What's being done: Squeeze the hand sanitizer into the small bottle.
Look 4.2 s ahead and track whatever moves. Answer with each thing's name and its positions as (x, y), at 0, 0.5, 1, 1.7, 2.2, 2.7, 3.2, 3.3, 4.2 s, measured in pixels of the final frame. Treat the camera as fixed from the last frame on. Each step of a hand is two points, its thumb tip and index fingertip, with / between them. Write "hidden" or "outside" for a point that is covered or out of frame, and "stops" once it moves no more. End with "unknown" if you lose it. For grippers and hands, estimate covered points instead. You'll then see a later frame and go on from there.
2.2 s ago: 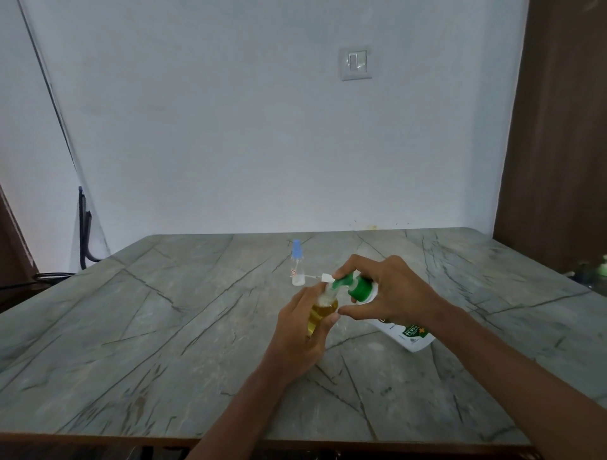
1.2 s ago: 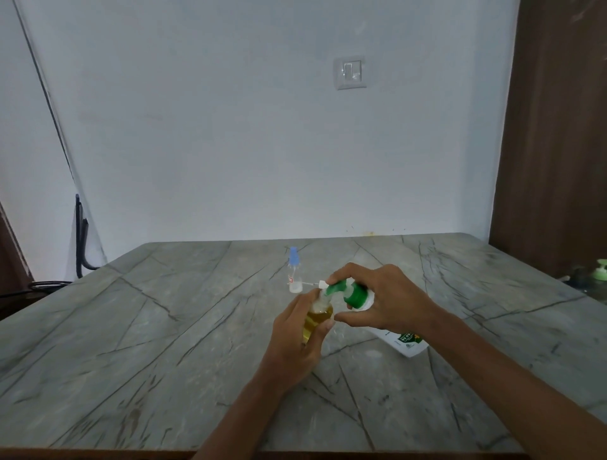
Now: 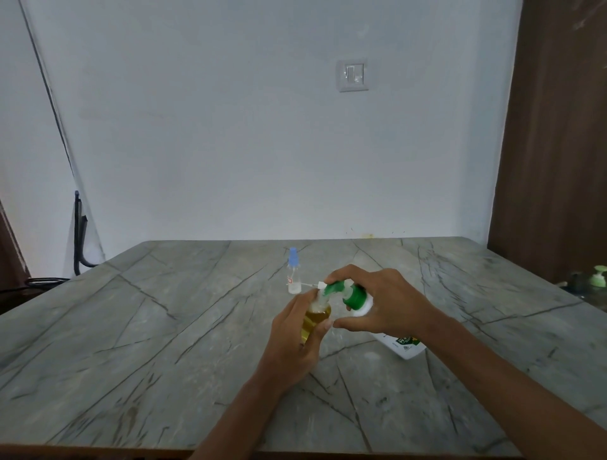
white sanitizer bottle with green pump: (379, 321) (380, 321) (381, 321) (379, 320) (380, 321) (379, 320) (379, 320) (379, 320) (394, 316)
right hand: (332, 323)/(327, 277) (333, 319)/(330, 282) (332, 319)/(327, 279) (334, 322)/(327, 275) (333, 317)/(331, 284) (333, 317)/(327, 276) (333, 314)/(333, 283) (334, 317)/(329, 278) (359, 317)/(355, 258)

